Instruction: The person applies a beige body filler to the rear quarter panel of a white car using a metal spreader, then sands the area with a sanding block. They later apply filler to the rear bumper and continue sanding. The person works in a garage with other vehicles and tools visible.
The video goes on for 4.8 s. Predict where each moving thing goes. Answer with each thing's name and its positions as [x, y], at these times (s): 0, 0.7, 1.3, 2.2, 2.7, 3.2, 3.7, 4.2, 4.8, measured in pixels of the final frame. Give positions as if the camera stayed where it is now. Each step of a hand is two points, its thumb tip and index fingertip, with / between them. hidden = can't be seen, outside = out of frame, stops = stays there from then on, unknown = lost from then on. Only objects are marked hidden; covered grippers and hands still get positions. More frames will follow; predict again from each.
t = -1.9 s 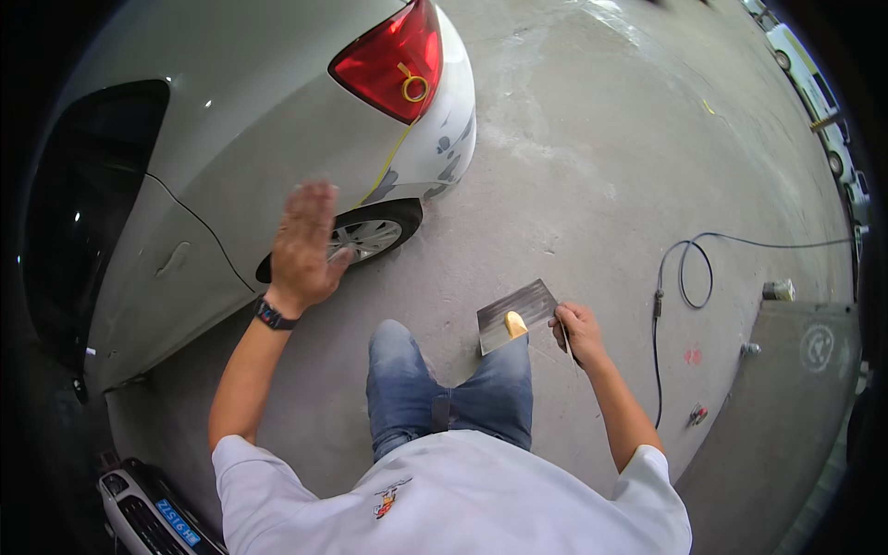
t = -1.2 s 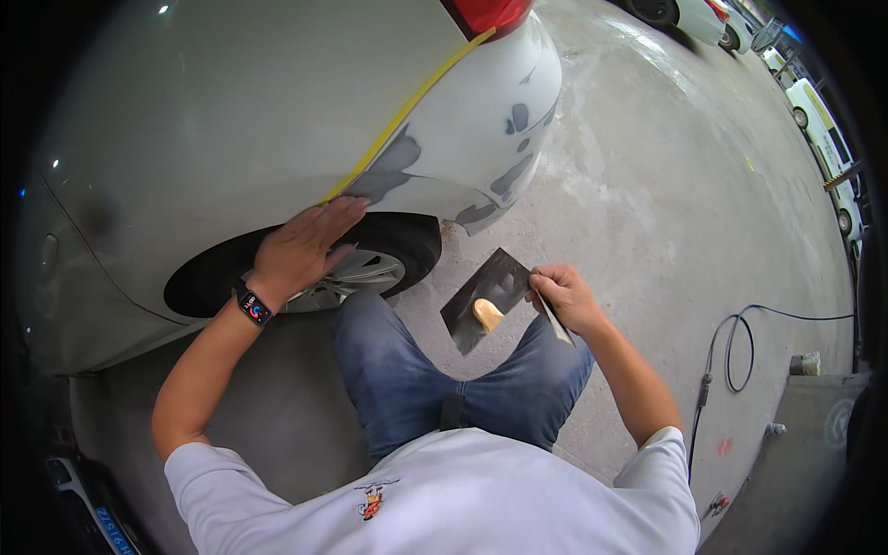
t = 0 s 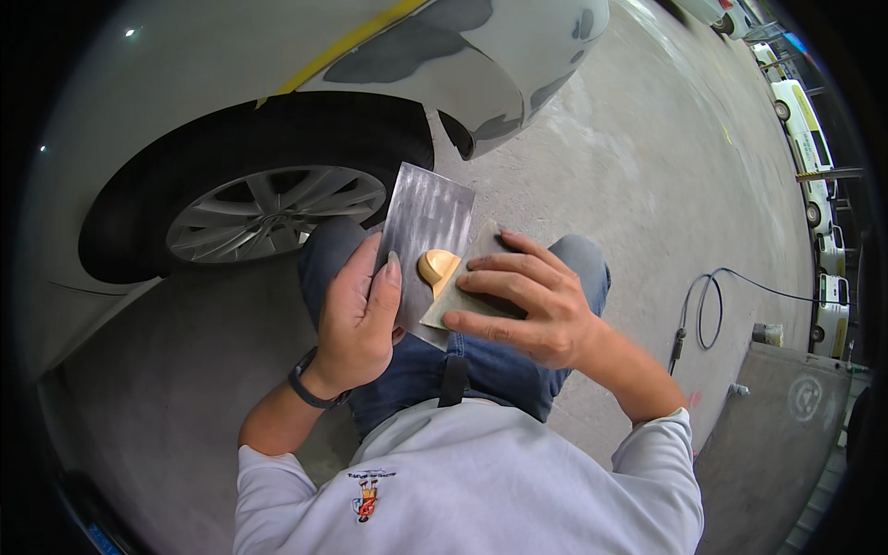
dark steel palette with filler blob: [427, 253] [525, 235] [528, 185] [523, 212] [503, 175] [503, 180] [505, 162] [508, 166] [512, 174]
olive-gray metal spreader: [475, 282] [445, 97] [452, 71] [461, 61] [434, 37] [444, 32] [455, 45] [452, 28] [472, 57]
left hand: [391, 262]/[409, 238] [450, 240]/[461, 233] [451, 197]/[468, 191] [451, 208]/[461, 198] [429, 173]/[436, 172] [427, 172]/[432, 175] [436, 158]/[446, 161] [432, 155]/[436, 164] [450, 168]/[456, 170]
right hand: [488, 326]/[450, 316] [394, 157]/[356, 136] [396, 127]/[382, 92] [404, 110]/[396, 75] [395, 94]/[366, 63] [397, 95]/[371, 60] [403, 85]/[398, 59] [394, 92]/[361, 51] [438, 95]/[416, 64]

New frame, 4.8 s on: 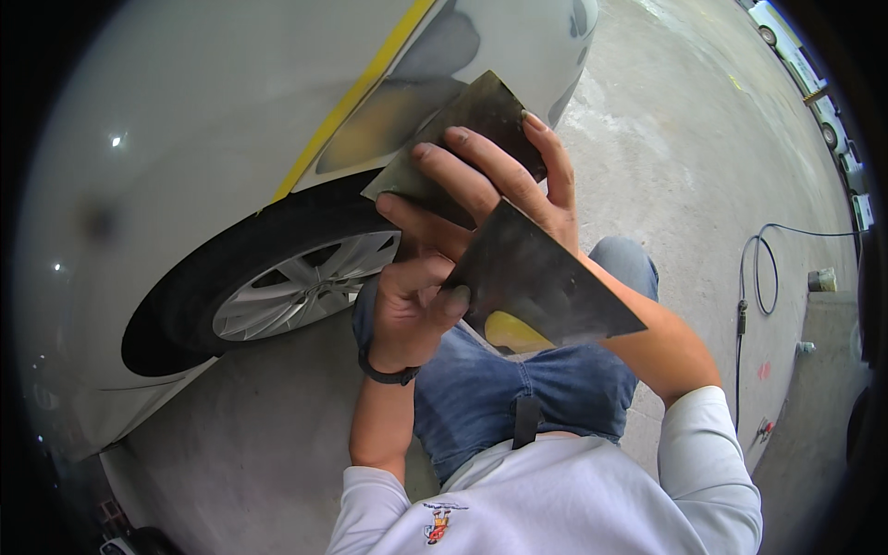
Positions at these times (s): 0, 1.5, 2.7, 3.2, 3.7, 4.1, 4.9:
dark steel palette with filler blob: [533, 286] [539, 273] [535, 293] [460, 284] [406, 315] [397, 319] [372, 338]
olive-gray metal spreader: [458, 155] [445, 141] [480, 164] [501, 341] [495, 120] [461, 108] [470, 184]
left hand: [466, 303]/[475, 289] [465, 298]/[468, 274] [463, 307]/[475, 289] [429, 327]/[454, 295] [374, 344]/[384, 314] [368, 354]/[376, 318] [340, 373]/[344, 345]
right hand: [435, 210]/[398, 190] [399, 202]/[399, 170] [464, 215]/[440, 184] [523, 403]/[481, 398] [504, 182]/[481, 129] [472, 160]/[432, 111] [492, 173]/[488, 133]

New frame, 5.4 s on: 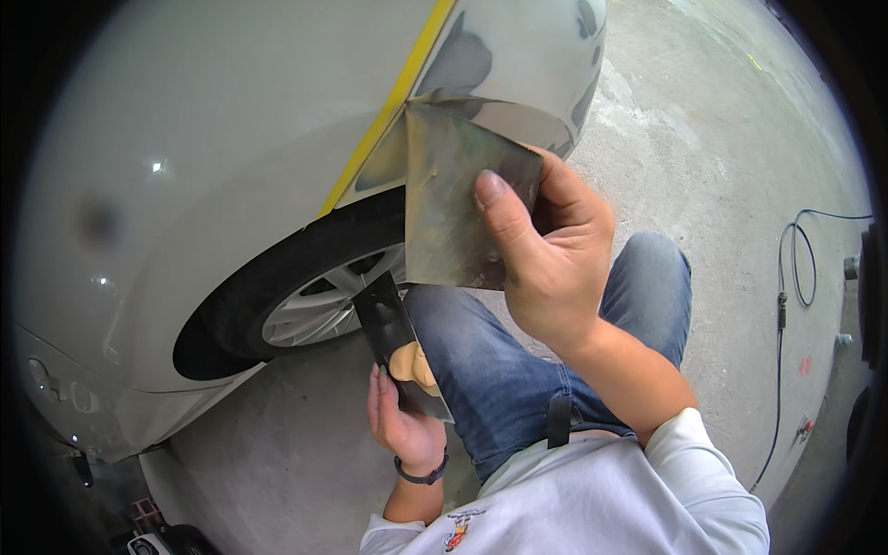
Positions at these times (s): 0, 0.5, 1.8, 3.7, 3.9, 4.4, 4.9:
dark steel palette with filler blob: [402, 348] [371, 365] [468, 331] [436, 340] [432, 345] [438, 348] [447, 346]
olive-gray metal spreader: [469, 198] [394, 298] [528, 84] [515, 63] [491, 81] [501, 61] [507, 48]
left hand: [375, 382]/[381, 357] [354, 402]/[356, 365] [435, 356]/[441, 323] [402, 358]/[419, 324] [398, 363]/[413, 332] [401, 361]/[417, 332] [410, 363]/[427, 336]
right hand: [481, 183]/[477, 153] [421, 297]/[400, 278] [536, 160]/[496, 156] [551, 120]/[496, 48] [522, 146]/[460, 70] [532, 130]/[477, 53] [546, 117]/[497, 36]

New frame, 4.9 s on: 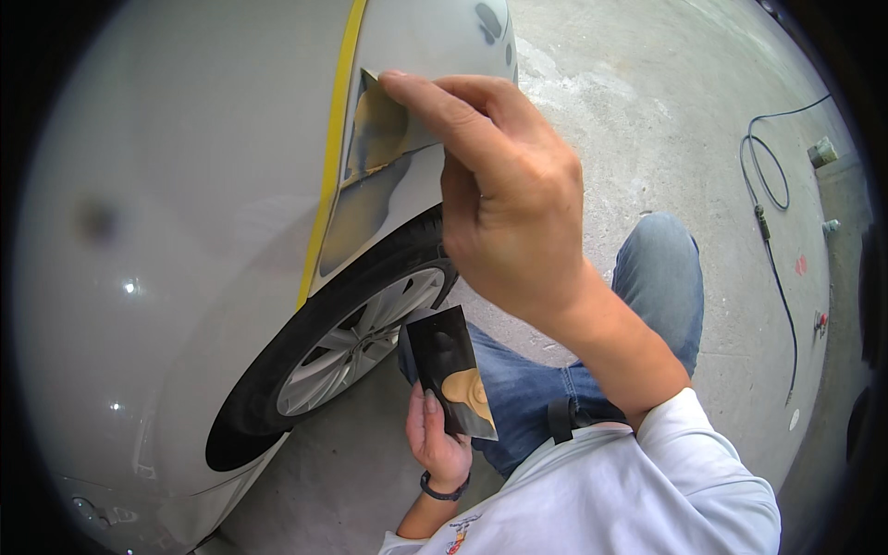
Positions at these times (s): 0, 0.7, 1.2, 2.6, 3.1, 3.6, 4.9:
dark steel palette with filler blob: [451, 372] [450, 378] [454, 375] [464, 374] [465, 373] [461, 386] [417, 406]
olive-gray metal spreader: [416, 92] [409, 173] [431, 171] [419, 162] [419, 101] [427, 245] [423, 232]
left hand: [422, 398]/[429, 368] [423, 403]/[429, 372] [426, 398]/[433, 367] [436, 397]/[442, 366] [438, 398]/[445, 369] [431, 404]/[431, 371] [403, 438]/[397, 402]
right hand: [474, 145]/[402, 87] [420, 213]/[363, 187] [434, 209]/[385, 173] [437, 200]/[376, 167] [457, 142]/[382, 100] [442, 309]/[403, 288] [437, 243]/[442, 162]

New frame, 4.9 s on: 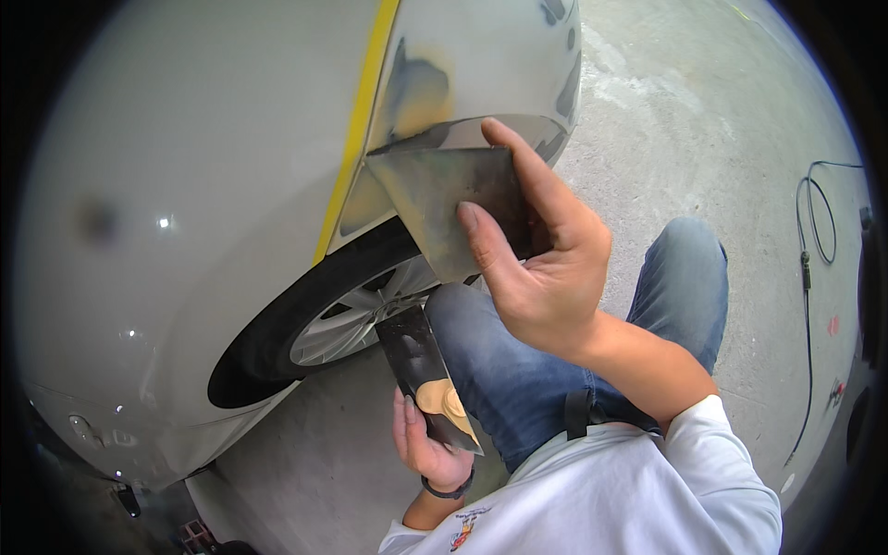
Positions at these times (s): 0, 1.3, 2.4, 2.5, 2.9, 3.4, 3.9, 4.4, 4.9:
dark steel palette with filler blob: [426, 379] [583, 276] [533, 295] [558, 313] [580, 313] [590, 311] stops
olive-gray metal spreader: [455, 205] [620, 345] [663, 184] [624, 106] [556, 39] [529, 17] outside [552, 60] [493, 3]
left hand: [405, 407]/[407, 371] [559, 310]/[565, 281] [510, 310]/[517, 278] [528, 321]/[535, 294] [553, 321]/[558, 300] [562, 314]/[567, 299] [563, 324]/[569, 309] stops
right hand: [469, 219]/[485, 137] [630, 392]/[624, 386] [663, 214]/[647, 207] [626, 143]/[609, 135] [563, 80]/[530, 75] [545, 63]/[521, 49] [541, 46]/[513, 33] [556, 102]/[536, 91] [513, 43]/[482, 35]

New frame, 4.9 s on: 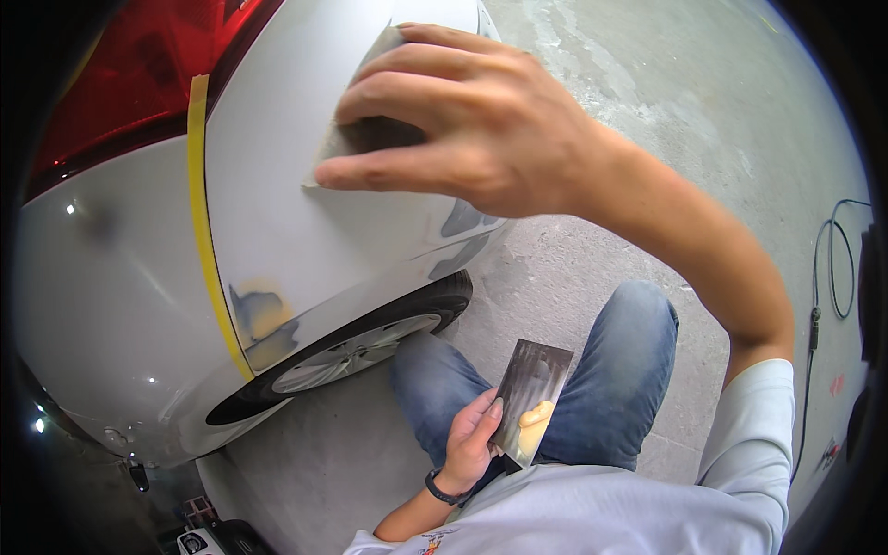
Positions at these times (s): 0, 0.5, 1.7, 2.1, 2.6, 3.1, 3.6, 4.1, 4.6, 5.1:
dark steel palette with filler blob: [531, 400] [530, 399] [522, 399] [521, 371] [508, 373] [371, 371] [331, 361] [326, 367] stops
olive-gray metal spreader: [372, 115] [456, 163] [495, 178] [626, 263] [589, 399] [606, 253] [485, 193] [538, 139] [462, 272] [512, 140]
left hand: [497, 405]/[515, 387] [496, 405]/[515, 384] [490, 408]/[506, 381] [490, 392]/[504, 350] [470, 399]/[482, 353] [349, 379]/[349, 372] [288, 363]/[292, 357] [288, 371]/[289, 364] stops
right hand: [406, 161]/[352, 179] [461, 220]/[416, 222] [495, 218]/[457, 223] [630, 264]/[637, 191] [601, 420]/[571, 427] [613, 262]/[610, 216] [501, 220]/[483, 184] [548, 168]/[527, 126] [483, 284]/[456, 261] [533, 169]/[507, 123]

